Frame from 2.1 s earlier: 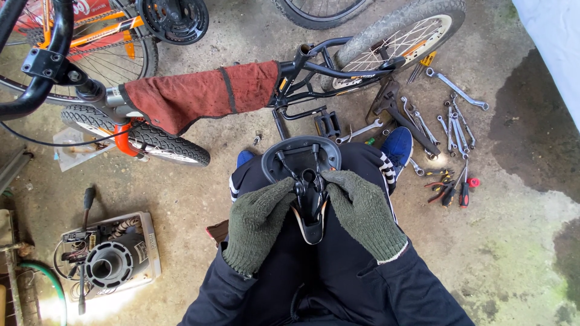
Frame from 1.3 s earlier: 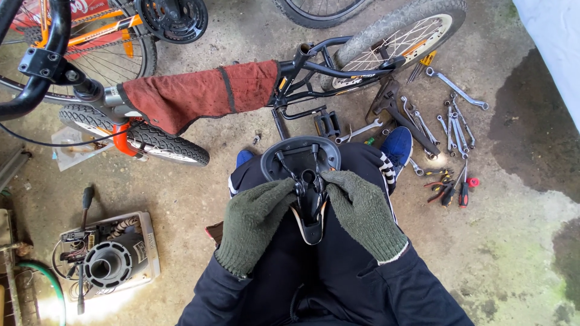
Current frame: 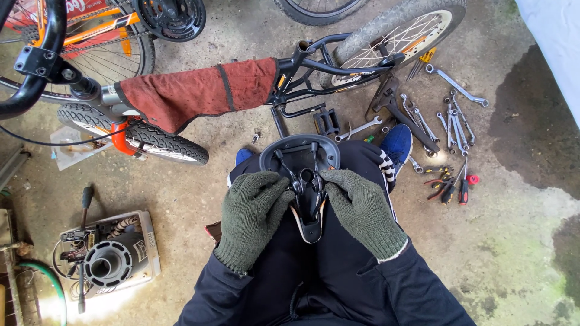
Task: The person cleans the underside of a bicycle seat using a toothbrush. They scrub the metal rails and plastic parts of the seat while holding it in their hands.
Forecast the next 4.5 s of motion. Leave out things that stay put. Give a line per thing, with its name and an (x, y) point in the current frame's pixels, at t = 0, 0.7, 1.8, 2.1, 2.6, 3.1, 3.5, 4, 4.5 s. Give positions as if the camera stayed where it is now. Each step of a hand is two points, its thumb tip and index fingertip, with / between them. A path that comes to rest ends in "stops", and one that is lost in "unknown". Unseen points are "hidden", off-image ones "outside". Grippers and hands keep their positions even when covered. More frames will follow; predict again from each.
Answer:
left hand: (289, 197)/(285, 182) (288, 196)/(288, 177) (295, 196)/(290, 175) (292, 196)/(289, 179) (294, 195)/(288, 181) (292, 199)/(291, 181) (289, 200)/(289, 180) (293, 200)/(298, 183) (289, 198)/(284, 177)

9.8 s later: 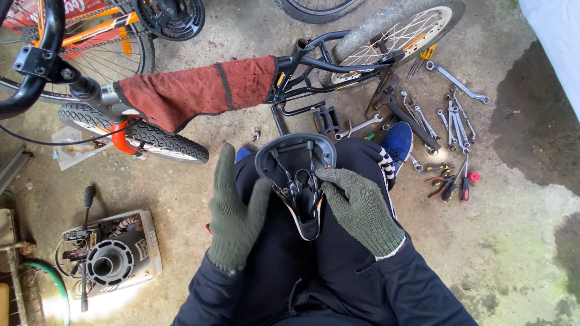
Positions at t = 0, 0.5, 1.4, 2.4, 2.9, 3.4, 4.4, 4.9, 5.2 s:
black bicycle seat: (301, 177) (307, 154) (332, 37) (327, 40) (328, 27) stops
left hand: (273, 178)/(234, 147) (278, 127)/(279, 111) (286, 55)/(276, 47) (265, 69)/(281, 63) (231, 80)/(274, 65) (309, 128)/(305, 117) (318, 142)/(328, 117) (295, 144)/(314, 119) (299, 152)/(318, 133)
right hand: (327, 189)/(320, 171) (332, 169)/(326, 151) (329, 94)/(350, 64) (319, 92)/(357, 65) (303, 116)/(302, 109) (320, 108)/(322, 101) (343, 103)/(335, 117) (327, 126)/(317, 120) (375, 93)/(357, 103)

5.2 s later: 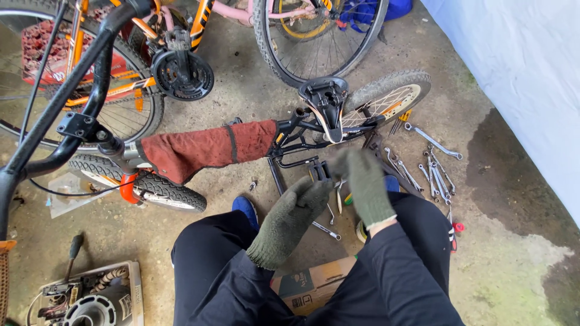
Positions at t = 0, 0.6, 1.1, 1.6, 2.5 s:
left hand: (298, 197)/(314, 181) (299, 185)/(313, 169) (299, 186)/(314, 171) (307, 185)/(314, 172) (306, 178)/(299, 162)
right hand: (359, 151)/(345, 158) (321, 173)/(316, 177) (323, 169)/(312, 165) (316, 173)/(306, 167) (308, 183)/(307, 180)

